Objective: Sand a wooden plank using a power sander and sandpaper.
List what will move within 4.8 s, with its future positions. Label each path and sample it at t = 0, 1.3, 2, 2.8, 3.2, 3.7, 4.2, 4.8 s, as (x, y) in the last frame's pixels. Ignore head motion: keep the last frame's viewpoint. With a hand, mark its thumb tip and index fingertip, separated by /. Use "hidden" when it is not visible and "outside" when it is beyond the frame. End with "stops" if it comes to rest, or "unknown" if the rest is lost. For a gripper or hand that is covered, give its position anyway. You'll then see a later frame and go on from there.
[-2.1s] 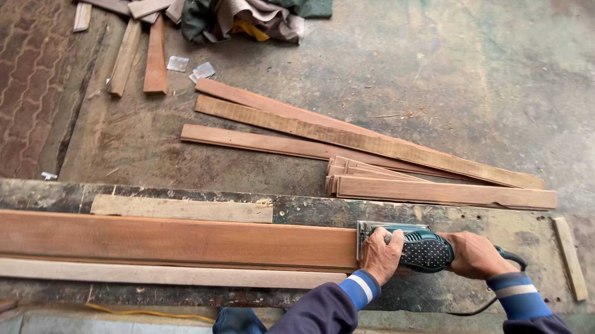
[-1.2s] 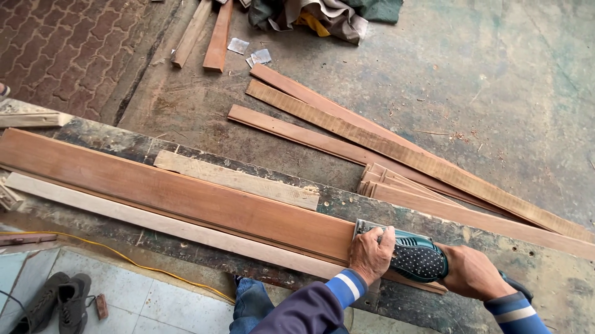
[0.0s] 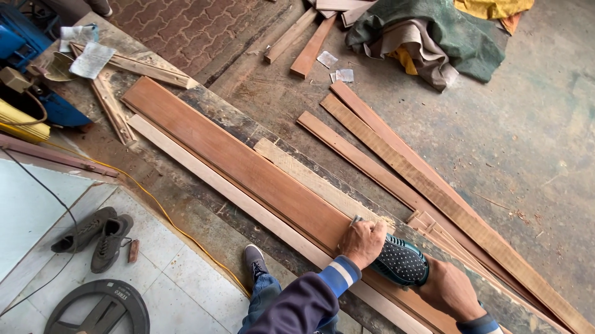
teal and black power sander: (398, 261) (318, 204) (294, 192) (267, 170) (248, 157) (226, 144) (208, 131) (195, 120)
left hand: (377, 224)/(376, 241) (297, 170)/(300, 183) (275, 156)/(279, 170) (252, 144)/(250, 150) (234, 127)/(236, 139) (212, 107)/(218, 126) (194, 102)/(199, 112) (183, 88)/(189, 105)
right hand: (408, 282)/(415, 261) (323, 224)/(338, 211) (300, 213)/(314, 202) (271, 186)/(284, 176) (251, 172)/(264, 160) (232, 160)/(246, 149) (212, 148)/(225, 137) (197, 134)/(211, 122)

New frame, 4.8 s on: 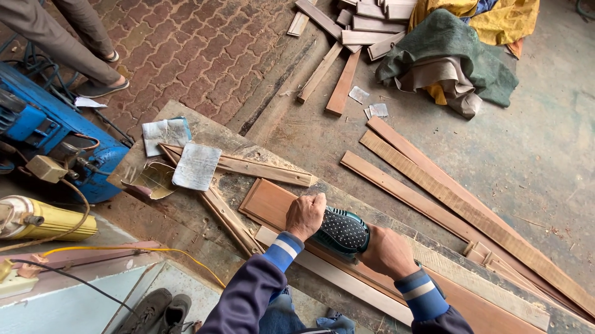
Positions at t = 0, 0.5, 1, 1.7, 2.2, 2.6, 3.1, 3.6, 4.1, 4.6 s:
teal and black power sander: (342, 230) (324, 219) (297, 199) (274, 187) (260, 189) (318, 213) (376, 247) (362, 248) (339, 234) (308, 216)
left hand: (320, 194)/(320, 208) (303, 189)/(303, 192) (276, 172)/(276, 175) (251, 159)/(247, 174) (243, 159)/(246, 161) (301, 177)/(303, 188) (365, 206)/(355, 227) (346, 210)/(340, 230) (318, 196)/(315, 214) (288, 179)/(287, 200)
right hand: (356, 251)/(360, 231) (338, 240)/(341, 221) (313, 219)/(318, 204) (290, 202)/(299, 191) (286, 206)/(292, 202) (341, 233)/(346, 223) (386, 268)/(391, 249) (374, 273)/(383, 261) (356, 255)/(352, 228) (327, 236)/(327, 220)

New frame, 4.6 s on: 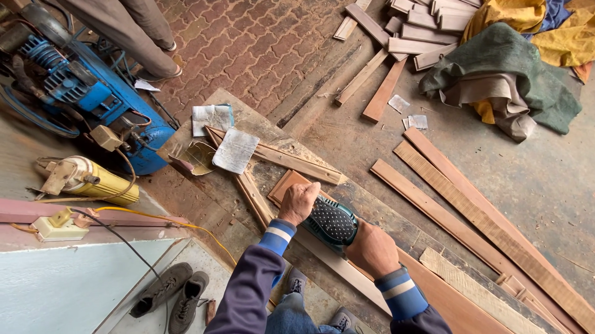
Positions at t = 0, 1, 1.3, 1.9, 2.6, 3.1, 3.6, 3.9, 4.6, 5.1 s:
teal and black power sander: (332, 220) (306, 192) (320, 197) (370, 230) (423, 275) (460, 308) (445, 313) (426, 299) (402, 277) (381, 254)
left hand: (316, 181)/(312, 201) (289, 155)/(287, 173) (304, 163)/(300, 177) (362, 190)/(352, 207) (413, 234)/(402, 248) (447, 267)/(437, 277) (425, 275)/(418, 279) (417, 258)/(406, 271) (390, 236)/(383, 251) (367, 215)/(361, 231)
right hand: (349, 243)/(351, 226) (321, 211)/(328, 200) (335, 218)/(343, 208) (385, 255)/(388, 240) (435, 305)/(440, 285) outside/(476, 323) outside/(457, 305) (436, 328)/(441, 306) (414, 302)/(419, 277) (394, 280)/(399, 260)

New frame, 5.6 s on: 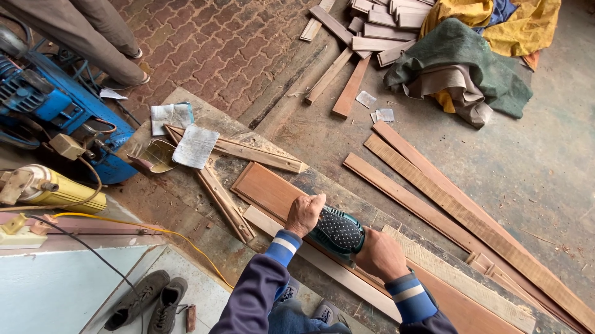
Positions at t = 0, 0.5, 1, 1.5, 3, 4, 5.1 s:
teal and black power sander: (338, 229) (324, 219) (304, 208) (265, 196) (428, 286) outside (428, 309)
left hand: (321, 200)/(318, 204) (306, 184)/(303, 200) (288, 174)/(287, 186) (247, 164)/(255, 168) (402, 244)/(397, 261) (494, 308)/(480, 319) (408, 271)/(403, 282)
right hand: (354, 250)/(358, 235) (338, 241)/(343, 226) (318, 227)/(324, 215) (289, 215)/(295, 209) (449, 311)/(448, 294) outside (440, 330)/(442, 312)

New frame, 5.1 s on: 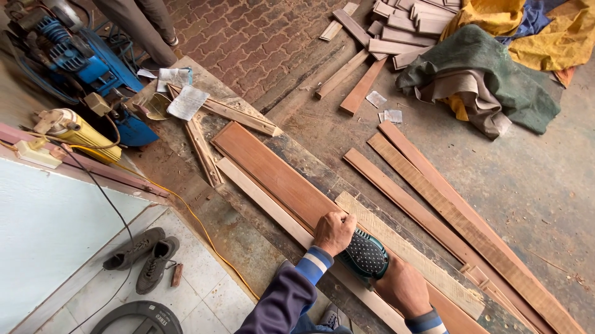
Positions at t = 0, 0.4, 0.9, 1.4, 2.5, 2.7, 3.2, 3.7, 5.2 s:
teal and black power sander: (365, 254) (349, 233) (334, 213) (320, 200) (278, 162) (270, 153) (245, 130) (226, 114) (293, 162)
left hand: (351, 215)/(348, 229) (334, 195)/(330, 209) (320, 177)/(319, 192) (306, 167)/(304, 182) (263, 130)/(263, 147) (257, 123)/(255, 140) (233, 101)/(232, 119) (215, 88)/(211, 104) (279, 132)/(274, 146)
right hand: (372, 275)/(381, 262) (356, 253)/(364, 240) (343, 232)/(354, 224) (328, 220)/(340, 212) (287, 181)/(298, 173) (281, 170)/(290, 163) (257, 142)/(267, 137) (233, 121)/(245, 120) (306, 178)/(312, 174)

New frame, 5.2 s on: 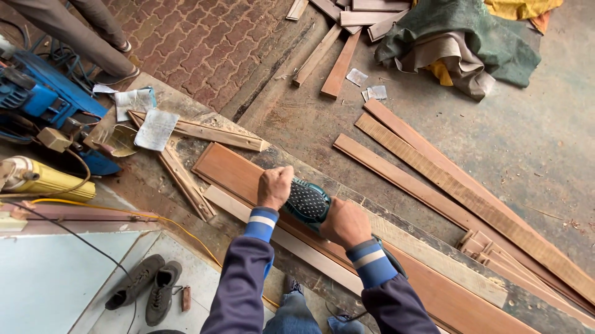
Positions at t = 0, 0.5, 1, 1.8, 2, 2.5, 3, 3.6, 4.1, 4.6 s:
teal and black power sander: (307, 200) (369, 244) (407, 268) (396, 278) (386, 272) (372, 259) (348, 238) (313, 205) (277, 183) (242, 168)
left hand: (285, 169)/(282, 185) (345, 208)/(347, 223) (385, 229)/(385, 238) (368, 237)/(369, 257) (359, 233)/(358, 249) (345, 221)/(343, 240) (322, 201)/(322, 216) (283, 171)/(288, 186) (247, 153)/(255, 174) (213, 139)/(217, 160)
right hand: (326, 219)/(330, 211) (378, 267)/(391, 254) (415, 294)/(424, 276) (408, 305)/(410, 276) (398, 298)/(400, 274) (385, 283)/(392, 268) (363, 262)/(370, 248) (327, 227)/(336, 214) (291, 202)/(300, 192) (258, 181)/(266, 174)

